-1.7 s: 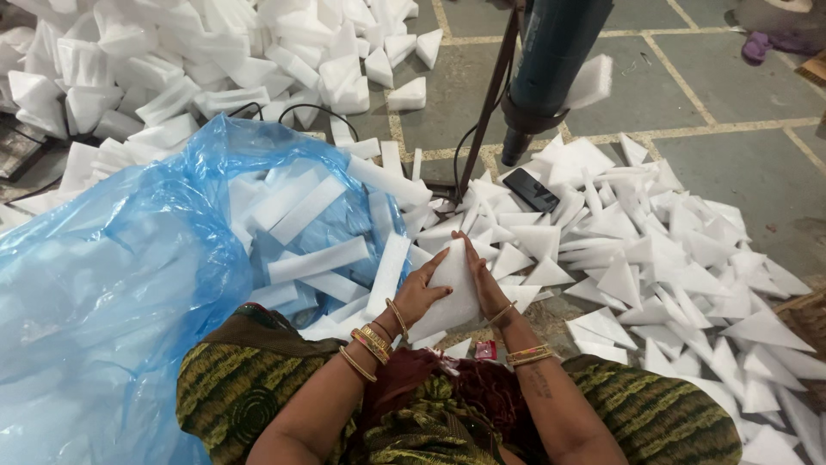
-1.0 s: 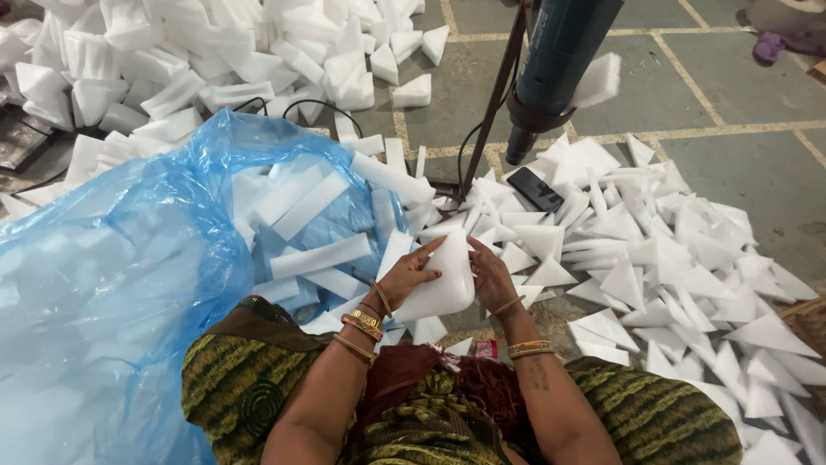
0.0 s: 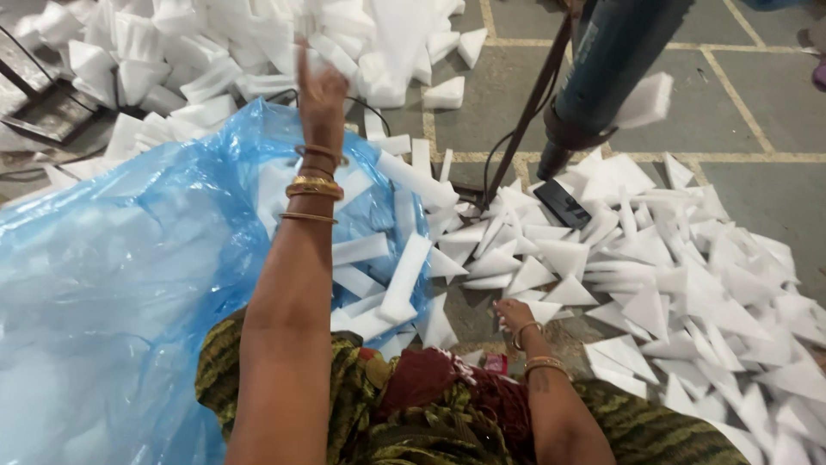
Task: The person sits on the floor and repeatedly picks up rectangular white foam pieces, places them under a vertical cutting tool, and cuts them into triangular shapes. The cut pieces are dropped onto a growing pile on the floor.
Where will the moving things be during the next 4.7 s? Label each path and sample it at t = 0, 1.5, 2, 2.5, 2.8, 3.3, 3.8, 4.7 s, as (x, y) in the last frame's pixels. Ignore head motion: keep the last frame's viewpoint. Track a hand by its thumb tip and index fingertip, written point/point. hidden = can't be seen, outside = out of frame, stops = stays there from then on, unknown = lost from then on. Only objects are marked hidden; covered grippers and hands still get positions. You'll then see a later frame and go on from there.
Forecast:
long white foam strip: (348, 252) (341, 258) (342, 280) (383, 256) (414, 247) (433, 253) (457, 253) (459, 268)
white foam triangle: (438, 325) (424, 313) (425, 306) (480, 273) (502, 266) (496, 261) (488, 248) (495, 264)
left hand: (340, 78)/(300, 48) (334, 271)/(336, 249) (342, 268)/(344, 261) (385, 249)/(385, 242) (421, 240)/(411, 224) (435, 247)/(431, 217) (449, 225)/(450, 219) (463, 243)/(472, 220)
right hand: (490, 300)/(492, 302) (414, 332)/(429, 316) (412, 326)/(424, 314) (469, 286)/(490, 281) (488, 276)/(509, 277) (522, 244)/(531, 241) (509, 255)/(522, 245) (512, 259)/(519, 239)

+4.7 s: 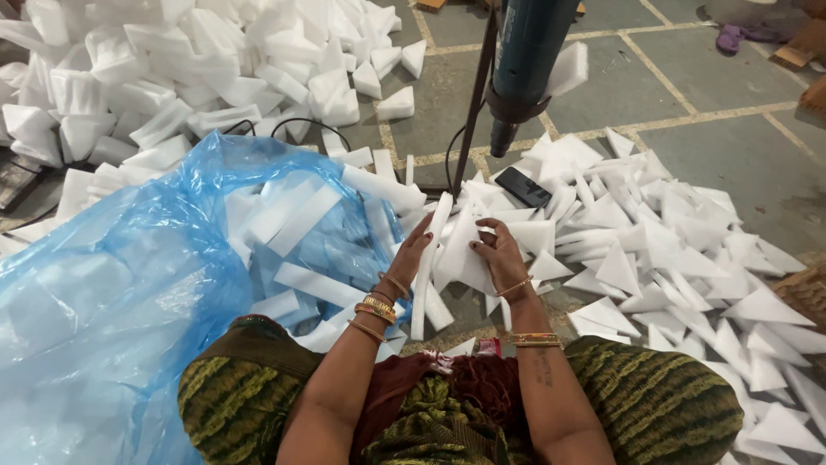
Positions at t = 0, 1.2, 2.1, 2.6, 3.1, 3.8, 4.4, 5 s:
long white foam strip: (427, 262) (466, 217) (426, 284) (419, 283) (415, 274) (337, 249) (347, 237) (360, 247)
white foam triangle: (458, 252) (488, 201) (456, 256) (450, 255) (444, 258) (373, 258) (385, 249) (391, 265)
white foam triangle: hidden hidden hidden hidden hidden (434, 264) (435, 268) (423, 289)
left hand: (428, 239)/(433, 216) (483, 218)/(480, 183) (431, 249)/(436, 225) (425, 251)/(429, 225) (418, 250)/(423, 228) (339, 227)/(328, 225) (333, 225)/(339, 212) (356, 232)/(352, 223)
right hand: (474, 246)/(478, 226) (499, 189)/(495, 181) (462, 247)/(462, 232) (456, 246)/(453, 230) (449, 247)/(449, 221) (428, 285)/(430, 272) (430, 286)/(441, 269) (420, 302)/(424, 288)

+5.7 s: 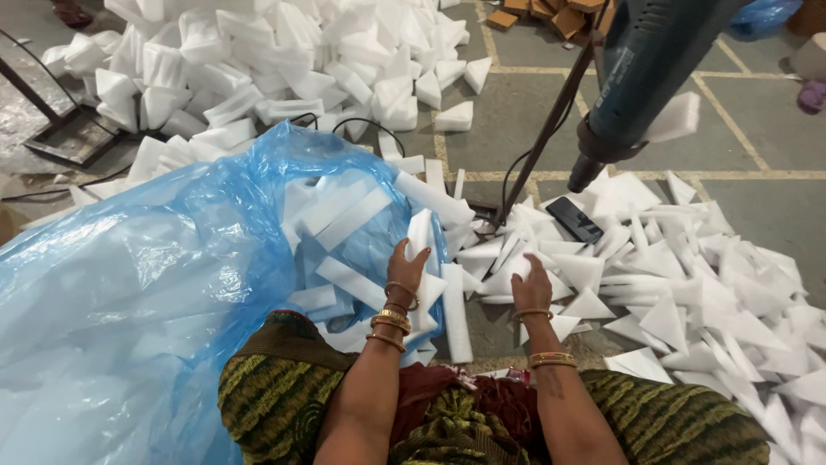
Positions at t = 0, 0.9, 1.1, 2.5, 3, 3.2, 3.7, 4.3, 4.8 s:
long white foam strip: (418, 252) (462, 279) (460, 279) (500, 280) (535, 260) (519, 284) (490, 300) (467, 314) (482, 311)
white foam triangle: (427, 294) (476, 309) (479, 311) (518, 313) (558, 288) (537, 313) (513, 328) (509, 331) (494, 256)
white foam triangle: (523, 269) (485, 261) (498, 261) (525, 257) (568, 235) (550, 253) (523, 266) (511, 268) hidden
left hand: (428, 249)/(407, 239) (467, 263)/(466, 245) (470, 262)/(466, 239) (497, 251)/(506, 233) (547, 221)/(551, 201) (521, 252)/(529, 228) (491, 274)/(496, 245) (486, 273)/(499, 250) (496, 285)/(514, 287)
right hand: (515, 274)/(527, 252) (487, 276)/(494, 250) (509, 268)/(512, 250) (536, 261)/(535, 241) (586, 230)/(583, 212) (563, 256)/(563, 232) (531, 267)/(528, 244) (560, 253)/(545, 240) (550, 268)/(537, 251)

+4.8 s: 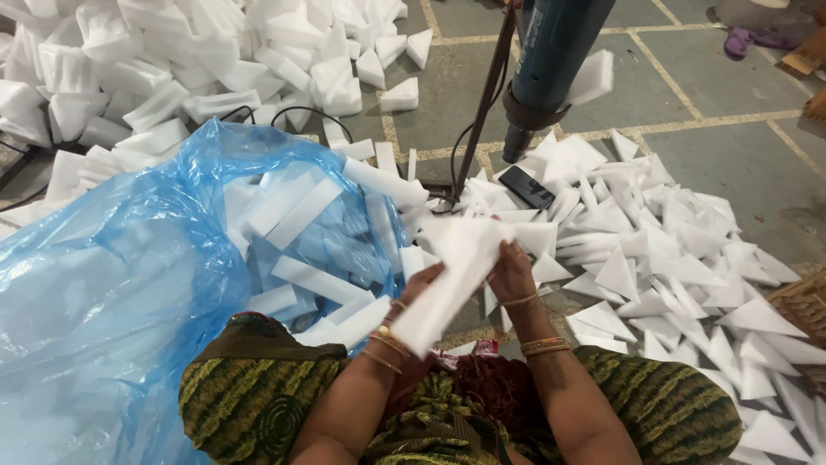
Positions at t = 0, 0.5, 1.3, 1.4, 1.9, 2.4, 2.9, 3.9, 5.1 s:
long white foam strip: (445, 294) (469, 277) (482, 277) (482, 278) (481, 280) (484, 261) (497, 186) (479, 277) (461, 254)
white foam triangle: (450, 239) (459, 250) (455, 284) (455, 284) (454, 287) (458, 271) (469, 193) (455, 282) (446, 257)
left hand: (454, 267)/(473, 267) (452, 260)/(443, 225) (456, 270)/(453, 241) (457, 271)/(453, 242) (457, 277)/(454, 244) (461, 259)/(461, 227) (475, 168)/(479, 138) (458, 269)/(455, 235) (448, 262)/(442, 218)
right hand: (506, 243)/(493, 228) (519, 230)/(513, 225) (481, 243)/(471, 241) (481, 243)/(472, 240) (481, 246)/(472, 240) (527, 225)/(473, 225) (573, 139)/(496, 139) (512, 245)/(462, 227) (484, 244)/(451, 260)

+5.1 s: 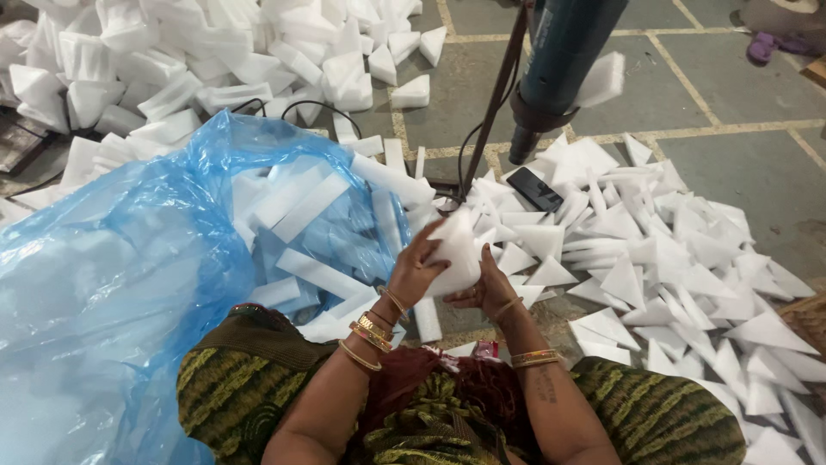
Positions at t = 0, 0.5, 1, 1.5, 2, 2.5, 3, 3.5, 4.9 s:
long white foam strip: (465, 256) (440, 245) (481, 267) (482, 270) (491, 259) (508, 176) (497, 246) (474, 270) (466, 290)
white foam triangle: hidden (461, 238) (454, 269) (455, 274) (462, 263) (479, 179) (469, 249) (449, 275) (442, 286)
left hand: (451, 264)/(446, 219) (423, 242)/(429, 223) (452, 271)/(447, 231) (456, 277)/(450, 234) (465, 262)/(462, 223) (484, 169)/(487, 132) (472, 241)/(473, 206) (456, 271)/(456, 230) (449, 285)/(458, 241)
right hand: (488, 246)/(454, 260) (482, 258)/(482, 225) (490, 249)/(478, 231) (488, 251)/(474, 235) (526, 237)/(482, 229) (560, 148)/(503, 143) (530, 228)/(494, 205) (488, 264)/(470, 230) (480, 243)/(466, 228)

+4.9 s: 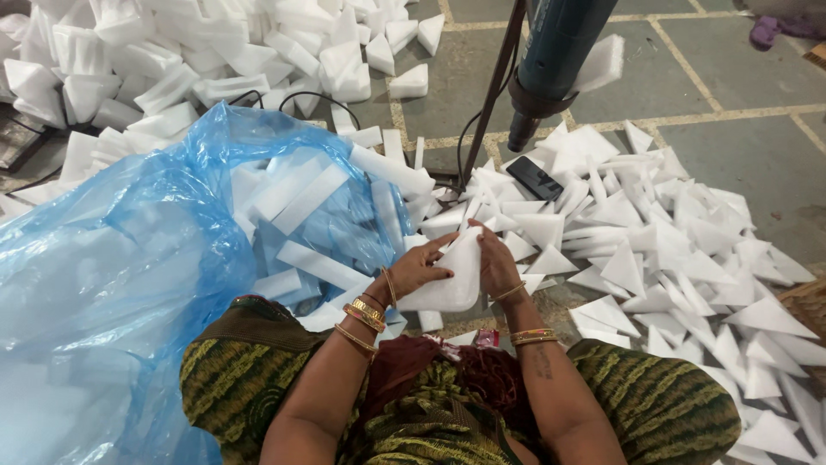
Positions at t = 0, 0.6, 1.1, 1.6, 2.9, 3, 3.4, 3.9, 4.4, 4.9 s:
long white foam strip: (470, 282) (441, 232) (432, 231) (441, 233) hidden hidden hidden hidden hidden hidden
wide white foam strip: (364, 303) (364, 303) (364, 303) (364, 303) (364, 303) (364, 303) (372, 298) (386, 302) (402, 264) (425, 269)
white foam triangle: hidden hidden hidden hidden hidden hidden hidden hidden (436, 250) (470, 237)
left hand: (452, 277)/(461, 233) (400, 226)/(396, 207) (390, 225)/(382, 201) (389, 219)/(394, 199) (341, 189)/(340, 176) (377, 239)/(370, 227) (379, 324)/(368, 308) (386, 321)/(377, 309) (408, 241)/(405, 245) (435, 246)/(430, 243)
right hand: (483, 235)/(470, 220) (496, 260)/(498, 210) (490, 253)/(476, 220) (486, 238)/(479, 222) (435, 319)/(439, 309) (429, 326)/(428, 312) (437, 338)/(413, 324) (435, 333)/(427, 326) (434, 252)/(443, 240) (454, 239)/(451, 237)

